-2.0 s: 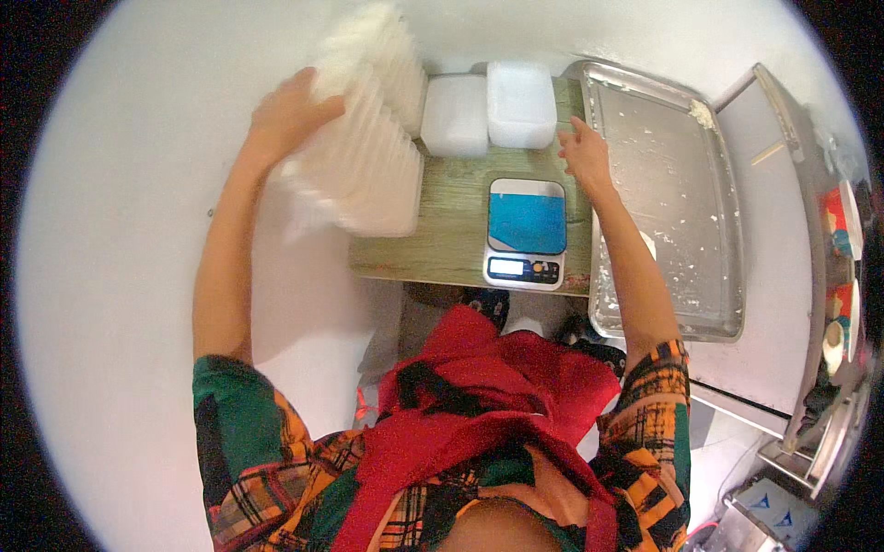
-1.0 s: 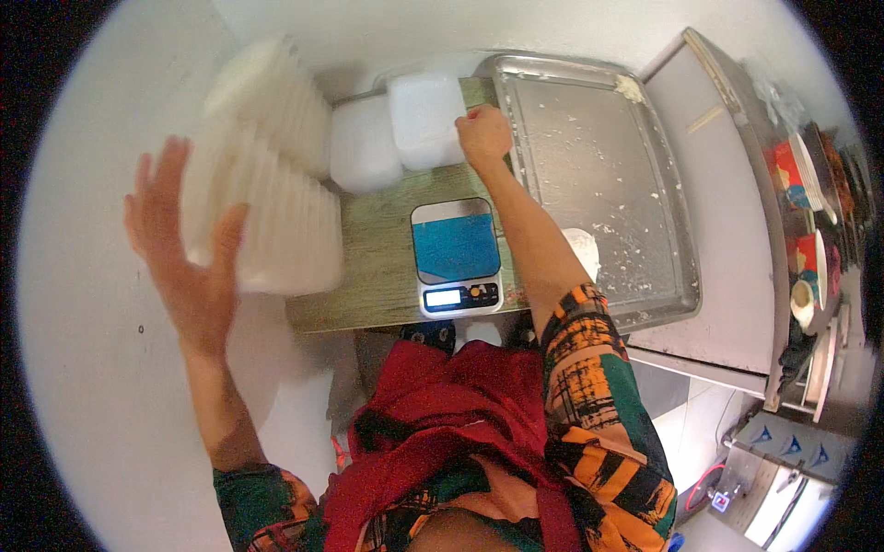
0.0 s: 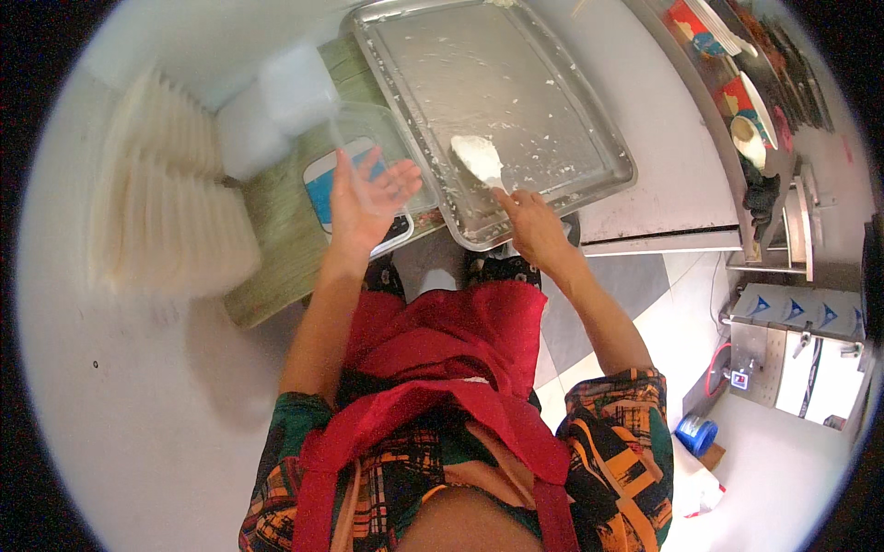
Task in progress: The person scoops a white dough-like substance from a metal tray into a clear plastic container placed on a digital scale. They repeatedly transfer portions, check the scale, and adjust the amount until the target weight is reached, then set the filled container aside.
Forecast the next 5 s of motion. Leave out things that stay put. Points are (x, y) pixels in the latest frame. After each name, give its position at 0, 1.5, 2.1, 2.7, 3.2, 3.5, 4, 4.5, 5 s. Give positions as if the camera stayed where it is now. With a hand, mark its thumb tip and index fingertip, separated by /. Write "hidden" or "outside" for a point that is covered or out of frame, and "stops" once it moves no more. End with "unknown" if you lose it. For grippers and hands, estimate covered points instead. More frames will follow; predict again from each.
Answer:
clear plastic container: (383, 159) (390, 129) (402, 99) (394, 134) (418, 167) (422, 170) (423, 170) (423, 160) (379, 69)
white plastic rice paddle: (486, 170) (451, 189) (479, 200) (560, 130) (536, 38) (518, 13) outside (483, 3) (410, 54)
left hand: (336, 152)/(381, 151) (369, 121)/(396, 121) (372, 90)/(401, 92) (354, 126)/(398, 122) (377, 158)/(411, 158) (391, 162)/(410, 164) (396, 163)/(411, 165) (391, 153)/(416, 159) (343, 73)/(392, 67)
right hand: (511, 223)/(500, 187) (503, 253)/(488, 207) (535, 262)/(517, 215) (574, 180)/(574, 145) (540, 62)/(540, 53) (518, 31)/(521, 31) (507, 13)/(506, 9) (497, 25)/(502, 17) (493, 117)/(465, 89)

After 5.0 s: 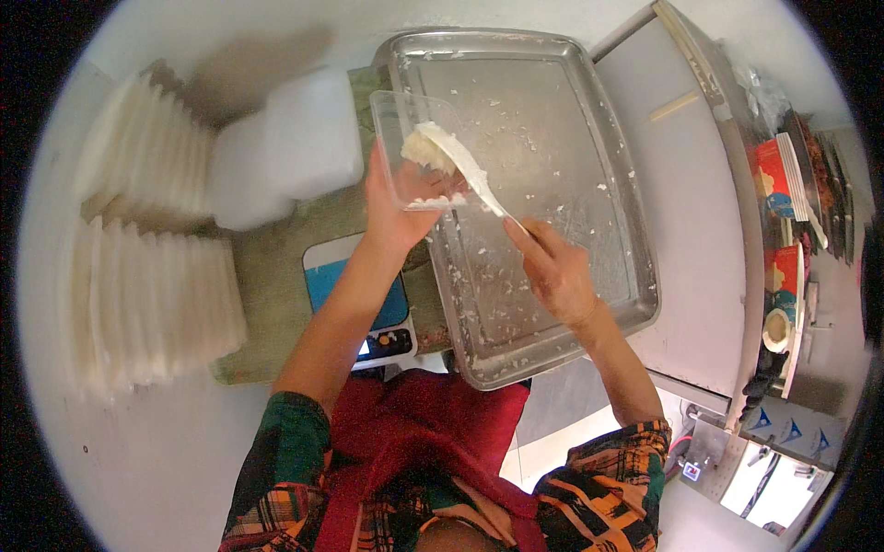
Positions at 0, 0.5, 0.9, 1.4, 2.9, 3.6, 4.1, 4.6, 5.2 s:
clear plastic container: (420, 152) (415, 164) (406, 247) (413, 250) (421, 250) (420, 249) (422, 248) (399, 218) (395, 236)
white plastic rice paddle: (467, 168) (543, 177) (557, 141) (467, 98) (477, 64) (433, 65) (439, 70) (463, 177) (510, 227)
left hand: (373, 142)/(436, 138) (355, 156)/(423, 143) (357, 235)/(414, 220) (364, 239)/(420, 227) (374, 236)/(427, 225) (375, 236)/(426, 225) (375, 233)/(427, 223) (346, 213)/(409, 200) (342, 222)/(412, 206)
right hand: (538, 252)/(519, 216) (565, 278)/(566, 236) (561, 172)/(566, 152) (488, 133)/(485, 113) (484, 83)/(479, 83) (451, 81)/(449, 69) (473, 94)/(462, 77) (531, 245)/(513, 207) (578, 301)/(560, 266)

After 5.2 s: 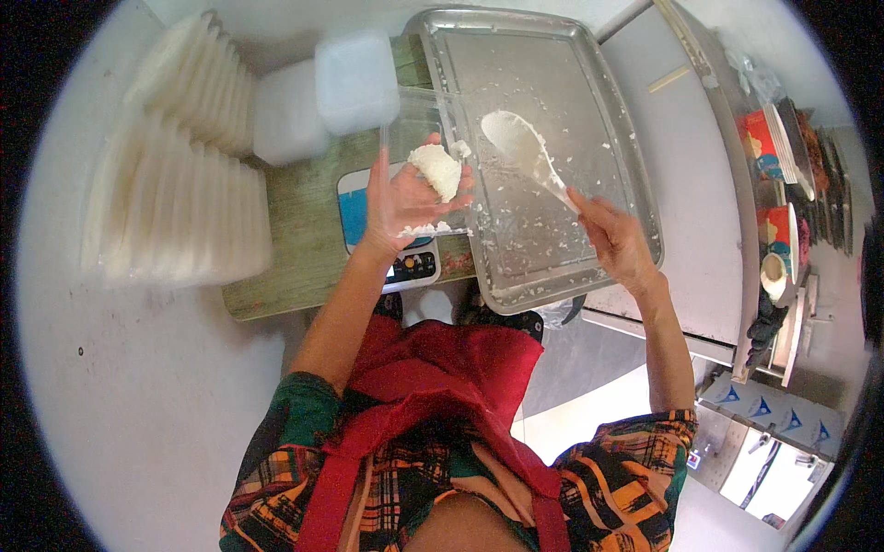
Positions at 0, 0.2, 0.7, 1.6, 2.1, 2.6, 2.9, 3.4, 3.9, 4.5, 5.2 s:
clear plastic container: (427, 163) (426, 176) (427, 205) (442, 207) (448, 209) (448, 207) (449, 206) (443, 198) (433, 195) (438, 184) (423, 176)
white plastic rice paddle: (528, 156) (581, 136) (597, 150) (478, 44) (457, 32) (460, 37) (471, 61) (481, 82) (479, 64) (486, 89) (491, 105)
left hand: (381, 147)/(442, 139) (379, 161)/(439, 153) (383, 189)/(437, 181) (398, 192)/(447, 186) (404, 193)/(452, 188) (407, 191)/(454, 187) (406, 189)/(453, 186) (400, 184)/(445, 178) (389, 179)/(437, 175) (395, 171)/(439, 169) (379, 156)/(427, 154)
right hand: (589, 224)/(572, 188) (612, 201)/(604, 169) (612, 189)/(610, 170) (492, 77)/(491, 61) (477, 55)/(472, 49) (483, 59)/(487, 59) (503, 83)/(504, 81) (538, 100)/(513, 88) (514, 80)/(499, 66) (523, 116)/(511, 100) (533, 147)/(522, 126)

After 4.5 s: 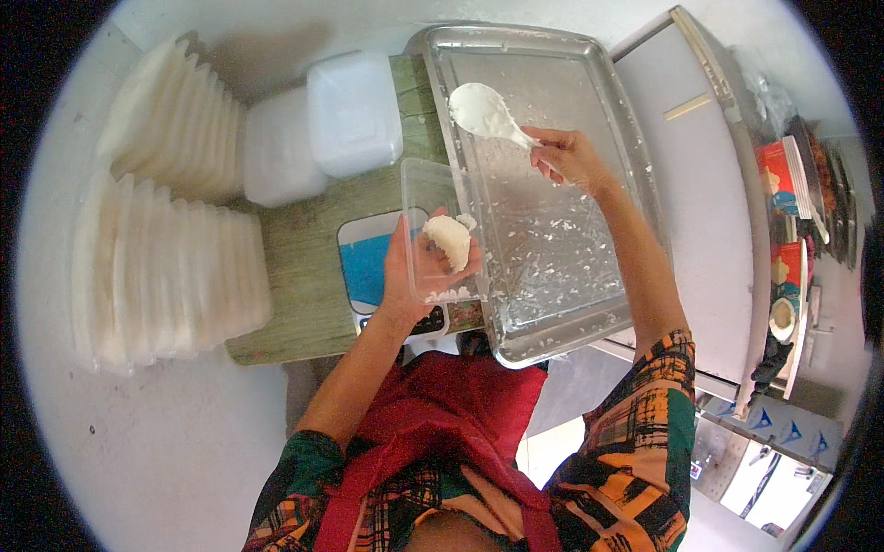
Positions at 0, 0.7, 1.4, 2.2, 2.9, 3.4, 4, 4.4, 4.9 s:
clear plastic container: (445, 232) (429, 223) (434, 225) (487, 287) (423, 256) (355, 251) (380, 262) (395, 275) (436, 295)
white plastic rice paddle: (496, 120) (502, 142) (530, 232) (575, 327) (662, 290) (646, 285) (575, 305) (569, 313) (525, 309)
left hand: (399, 219)/(446, 213) (381, 204)/(433, 198) (372, 215)/(450, 197) (439, 248)/(527, 264) (359, 235)/(451, 230) (304, 248)/(356, 222) (327, 255)/(379, 233) (345, 264)/(399, 246) (388, 283)/(435, 270)
right hand: (536, 153)/(523, 133) (547, 190)/(535, 165) (589, 304)/(573, 283) (617, 372)/(611, 348) (671, 329)/(674, 309) (656, 319)/(660, 302) (601, 345)/(596, 328) (583, 350)/(583, 330) (547, 346)/(539, 328)

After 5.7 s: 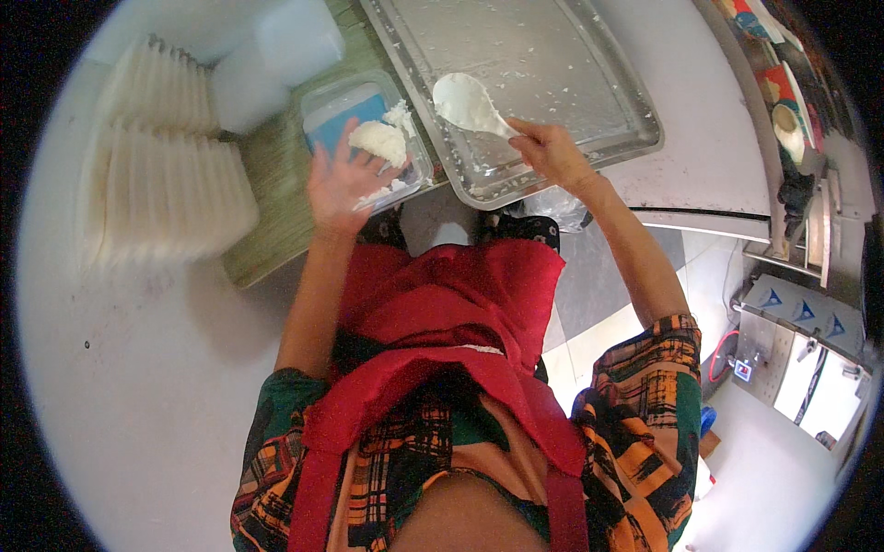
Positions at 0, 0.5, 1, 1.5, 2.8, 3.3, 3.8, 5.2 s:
clear plastic container: (363, 139) (361, 137) (371, 127) (369, 127) (440, 137) (389, 128) (339, 125) (345, 124)
white plastic rice paddle: (477, 110) (474, 109) (433, 109) (491, 105) (526, 89) (576, 102) (591, 139) (289, 31)
left hand: (315, 143)/(361, 122) (315, 140)/(358, 122) (319, 130)/(374, 108) (316, 131)/(370, 108) (384, 120)/(449, 111) (328, 116)/(391, 96) (287, 128)/(327, 114) (323, 200)/(334, 198)
right hand: (514, 141)/(507, 122) (519, 148)/(508, 134) (515, 166)/(489, 136) (545, 165)/(532, 135) (560, 146)/(553, 123) (610, 153)/(606, 137) (641, 167)/(633, 149) (320, 53)/(314, 35)

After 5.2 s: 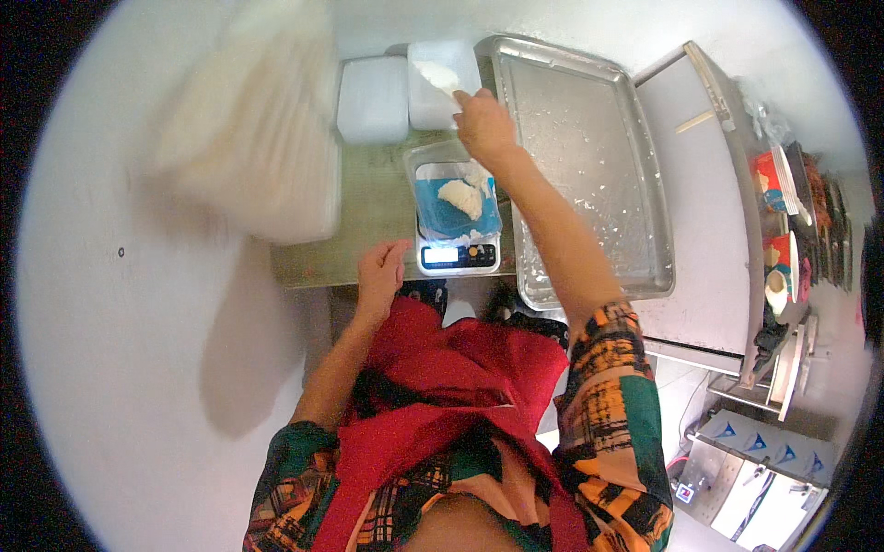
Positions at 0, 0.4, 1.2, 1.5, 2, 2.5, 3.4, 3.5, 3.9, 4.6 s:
large metal tray: (580, 168) (580, 168) (609, 191) (646, 187) (652, 165) (616, 204) (611, 219) (618, 215) (623, 199) (633, 195)
left hand: (402, 246)/(411, 247) (429, 269)/(435, 271) (507, 300)/(505, 297) (514, 309)/(516, 302) (516, 230)/(521, 218) (476, 118)/(475, 119) (493, 129)/(487, 128) (497, 139)/(492, 135) (480, 204)/(467, 198) (435, 204)/(421, 193)
right hand: (458, 117)/(459, 96) (533, 212)/(530, 201) (623, 285)/(617, 298) (687, 252)/(679, 253) (707, 232)/(698, 231) (672, 294)/(669, 306) (659, 300)/(657, 305) (659, 299)/(657, 305) (648, 306)/(645, 310) (645, 322)/(636, 322)

